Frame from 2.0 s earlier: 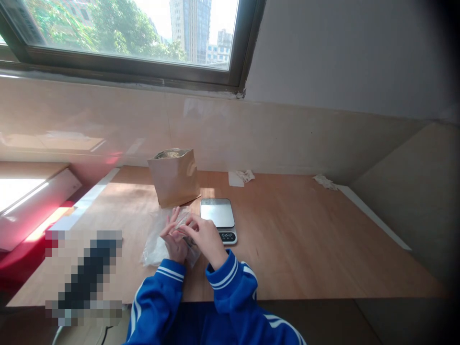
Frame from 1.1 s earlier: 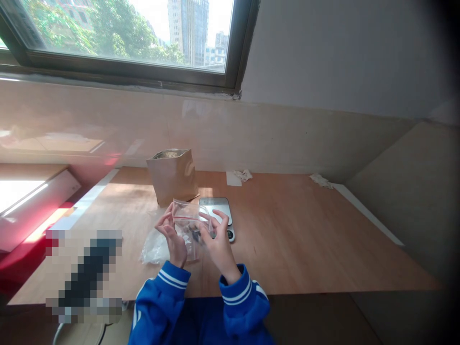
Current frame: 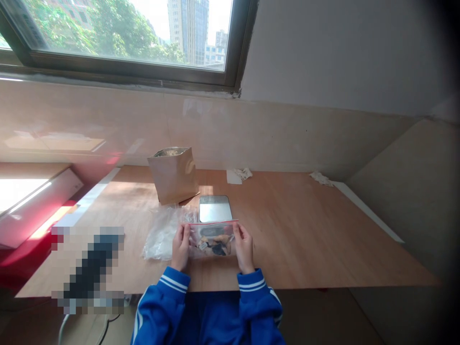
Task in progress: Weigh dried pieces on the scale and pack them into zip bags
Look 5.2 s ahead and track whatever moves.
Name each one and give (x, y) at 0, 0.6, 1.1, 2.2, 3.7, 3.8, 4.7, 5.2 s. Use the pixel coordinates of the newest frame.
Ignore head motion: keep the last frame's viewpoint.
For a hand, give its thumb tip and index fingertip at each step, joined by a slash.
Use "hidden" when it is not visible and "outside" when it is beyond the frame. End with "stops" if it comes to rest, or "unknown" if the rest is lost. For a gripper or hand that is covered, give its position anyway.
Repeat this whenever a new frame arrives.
left hand: (189, 226)/(192, 230) (193, 227)/(195, 230) (196, 228)/(196, 230) (196, 229)/(195, 229) (201, 234)/(199, 232) (201, 234)/(200, 231) (204, 236)/(203, 232) (204, 237)/(204, 236)
right hand: (235, 224)/(228, 226) (238, 228)/(234, 228) (239, 229)/(236, 230) (235, 230)/(234, 230) (232, 232)/(230, 230) (231, 232)/(229, 229) (228, 235)/(225, 231) (226, 236)/(223, 232)

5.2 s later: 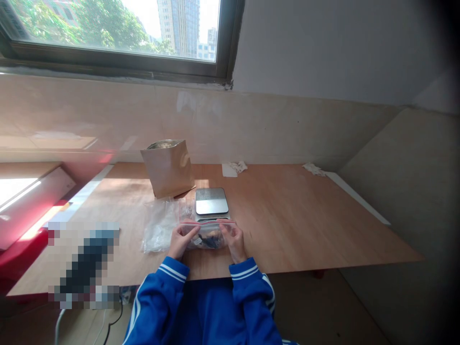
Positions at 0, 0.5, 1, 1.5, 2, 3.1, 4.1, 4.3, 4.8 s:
left hand: (200, 228)/(200, 226) (199, 227)/(199, 225) (197, 226)/(197, 224) (200, 229)/(200, 228) (200, 228)/(199, 228) (203, 231)/(202, 232) (203, 232)/(201, 235) (202, 231)/(198, 237) (196, 225)/(201, 231)
right hand: (221, 225)/(218, 222) (218, 224)/(217, 223) (218, 225)/(216, 225) (212, 229)/(213, 226) (212, 230)/(211, 230) (210, 231)/(210, 231) (206, 231)/(205, 231) (207, 231)/(205, 233) (211, 228)/(206, 233)

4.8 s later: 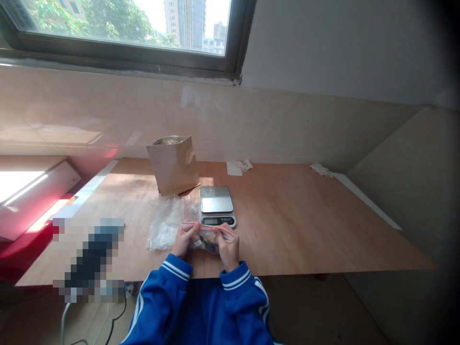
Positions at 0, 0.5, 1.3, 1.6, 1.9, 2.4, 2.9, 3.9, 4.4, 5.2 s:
clear zip bag filled with dried pieces: (208, 240) (206, 238) (209, 237) (226, 234) (261, 221) (266, 216) (264, 201) stops
brown paper pouch with red label: (174, 166) (174, 166) (174, 166) (174, 166) (174, 166) (174, 166) (174, 166) (186, 190) (188, 196) (187, 194)
left hand: (201, 223)/(205, 229) (185, 216)/(198, 223) (183, 215)/(202, 218) (185, 216)/(201, 217) (190, 218)/(198, 223) (189, 223)/(192, 224) (170, 194)/(146, 181) (171, 199)/(169, 189) stops
right hand: (216, 226)/(211, 231) (228, 224)/(213, 229) (232, 224)/(222, 232) (254, 219)/(241, 227) (281, 204)/(277, 215) (252, 224)/(258, 213) (256, 216)/(265, 203) (200, 216)/(197, 196) (188, 211)/(187, 200) (223, 212)/(223, 209)

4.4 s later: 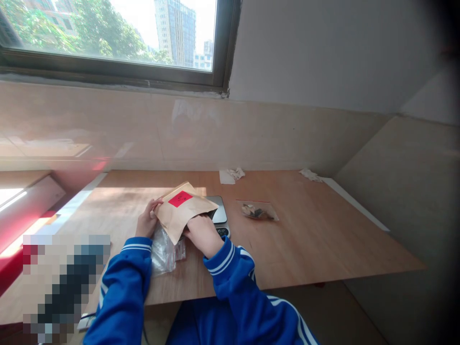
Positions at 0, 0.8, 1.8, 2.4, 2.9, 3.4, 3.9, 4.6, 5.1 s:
pale tan dried slice: hidden (223, 226) (213, 215) stops
round cream dried piece: hidden hidden hidden hidden hidden (201, 215) (218, 201) (213, 202) (213, 202)
right hand: (180, 226)/(180, 213) (216, 225)/(216, 222) (212, 219)/(208, 207) unknown

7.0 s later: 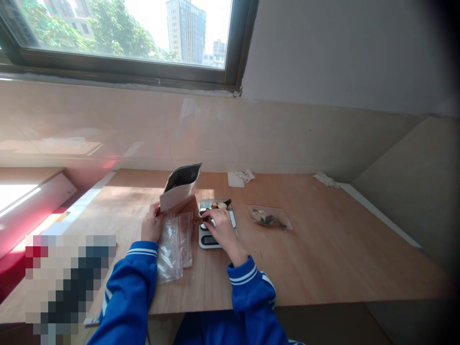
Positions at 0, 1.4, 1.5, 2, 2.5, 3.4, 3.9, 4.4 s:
brown paper pouch with red label: (180, 192) (172, 184) (173, 184) (170, 184) stops
dark brown dried piece: (204, 219) (210, 221) (210, 221) (210, 221) (210, 221) (211, 214) (253, 222) (251, 221)
left hand: (166, 212)/(162, 203) (166, 209)/(160, 205) (166, 209)/(160, 205) (166, 209)/(158, 203) (164, 209)/(153, 198) (158, 211)/(148, 200) stops
right hand: (206, 222)/(202, 218) (247, 223)/(240, 218) (249, 227)/(241, 221) (247, 229)/(239, 224) (226, 226)/(220, 217) (220, 219)/(212, 220) (254, 240)/(246, 233) (255, 240)/(247, 233)

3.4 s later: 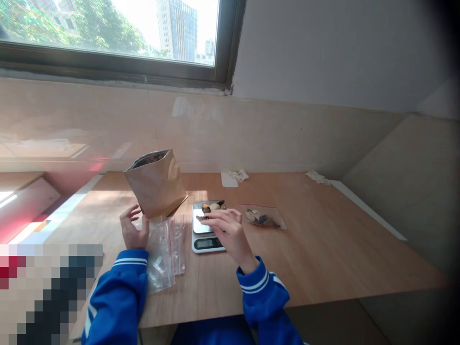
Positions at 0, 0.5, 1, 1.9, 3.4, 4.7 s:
brown paper pouch with red label: (157, 185) (157, 185) (157, 185) (157, 186) (170, 196) (176, 203)
pale tan dried slice: (217, 224) (217, 224) (217, 224) (224, 230) (250, 232) hidden
dark brown dried piece: (202, 218) (247, 224) (244, 223) (244, 223) (244, 223) hidden
left hand: (148, 216)/(136, 206) (147, 215)/(134, 205) (146, 216)/(135, 208) (161, 216)/(149, 206) (159, 218)/(152, 207) (158, 221)/(154, 209)
right hand: (212, 223)/(204, 224) (249, 243)/(241, 235) (250, 242)/(241, 235) (228, 235)/(227, 225) (255, 233)/(254, 222) (225, 213)/(211, 208)

